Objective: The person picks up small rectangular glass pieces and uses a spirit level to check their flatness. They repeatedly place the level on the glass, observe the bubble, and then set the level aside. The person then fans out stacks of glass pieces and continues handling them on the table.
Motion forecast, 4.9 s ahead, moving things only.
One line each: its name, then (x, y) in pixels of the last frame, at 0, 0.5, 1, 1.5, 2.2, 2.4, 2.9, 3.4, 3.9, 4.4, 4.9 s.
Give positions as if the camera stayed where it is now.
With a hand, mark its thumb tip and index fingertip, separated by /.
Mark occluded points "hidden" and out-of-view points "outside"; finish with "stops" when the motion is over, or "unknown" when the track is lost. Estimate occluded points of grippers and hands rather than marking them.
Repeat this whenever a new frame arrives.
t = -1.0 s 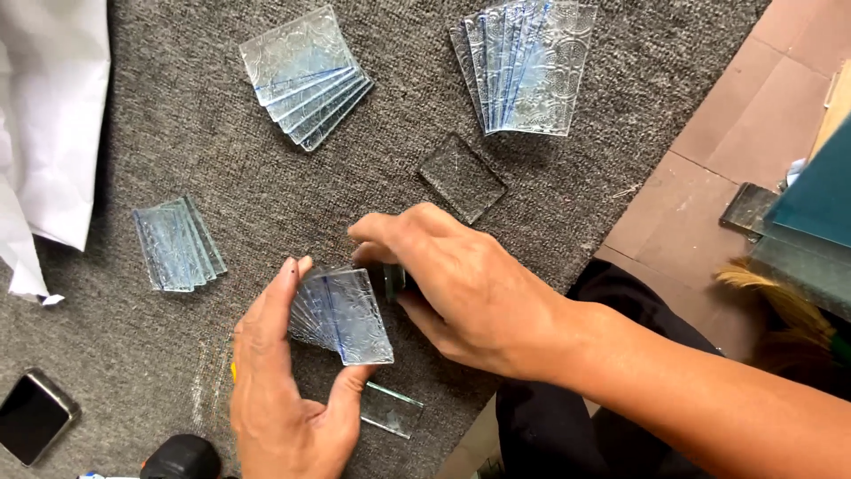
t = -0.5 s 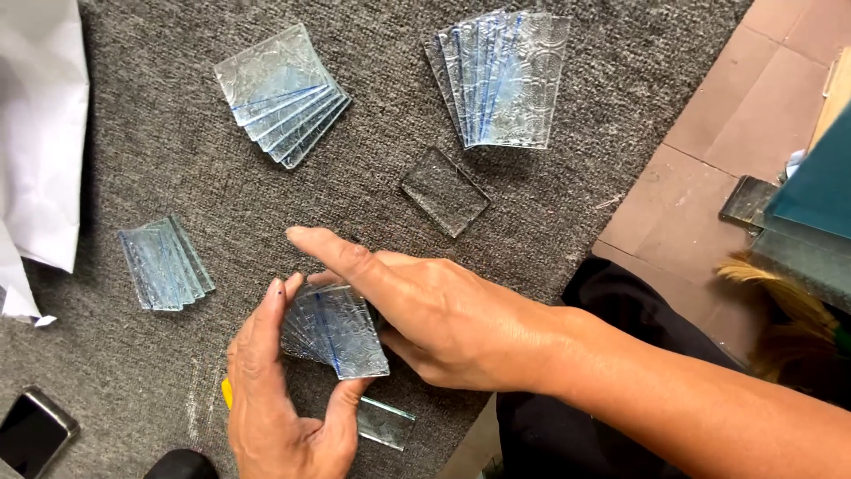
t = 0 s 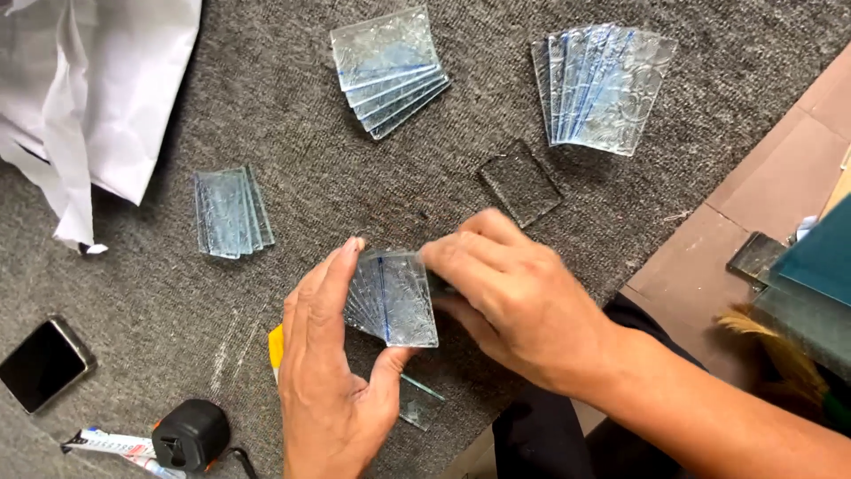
fanned stack of textured glass pieces: (392, 298) (396, 295) (402, 295) (403, 287) (408, 294) (411, 287) (410, 293) (398, 291) (393, 295) (404, 290) (407, 288)
small clear rectangular glass piece: (440, 285) (440, 280) (449, 283) (449, 277) (451, 274) (451, 273) (458, 267) (466, 260) (455, 272) (446, 282) hidden
left hand: (409, 332)/(350, 251) (416, 332)/(354, 245) (420, 323)/(366, 247) (418, 327)/(374, 234) (421, 330)/(378, 243) (424, 326)/(381, 239) (430, 332)/(377, 235) (428, 327)/(367, 241) (425, 331)/(357, 243) (428, 327)/(368, 241) (434, 324)/(371, 240)
right hand: (427, 284)/(426, 252) (452, 273)/(447, 267) (459, 272)/(452, 266) (458, 270)/(458, 269) (452, 270)/(455, 269) (454, 269)/(461, 271) (461, 267)/(472, 279) (471, 265)/(483, 266) (463, 281)/(452, 274) (457, 305)/(438, 269) (452, 304)/(433, 280)

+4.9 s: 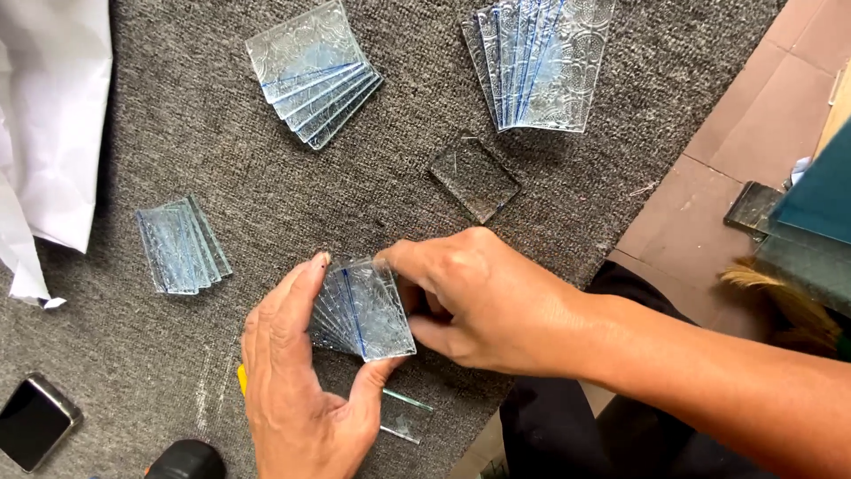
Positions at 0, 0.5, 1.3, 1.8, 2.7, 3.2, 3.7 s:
fanned stack of textured glass pieces: (364, 309) (366, 301) (350, 304) (348, 319) (356, 319) (374, 291) (393, 261)
left hand: (399, 342)/(315, 266) (403, 336)/(316, 256) (384, 360)/(235, 289) (375, 364)/(251, 282) (283, 308)/(283, 261) unknown
right hand: (416, 317)/(392, 296) (420, 312)/(390, 286) (418, 309)/(376, 273) (408, 318)/(374, 285) (419, 250)/(441, 265) (420, 224)/(400, 221) (410, 238)/(441, 267)

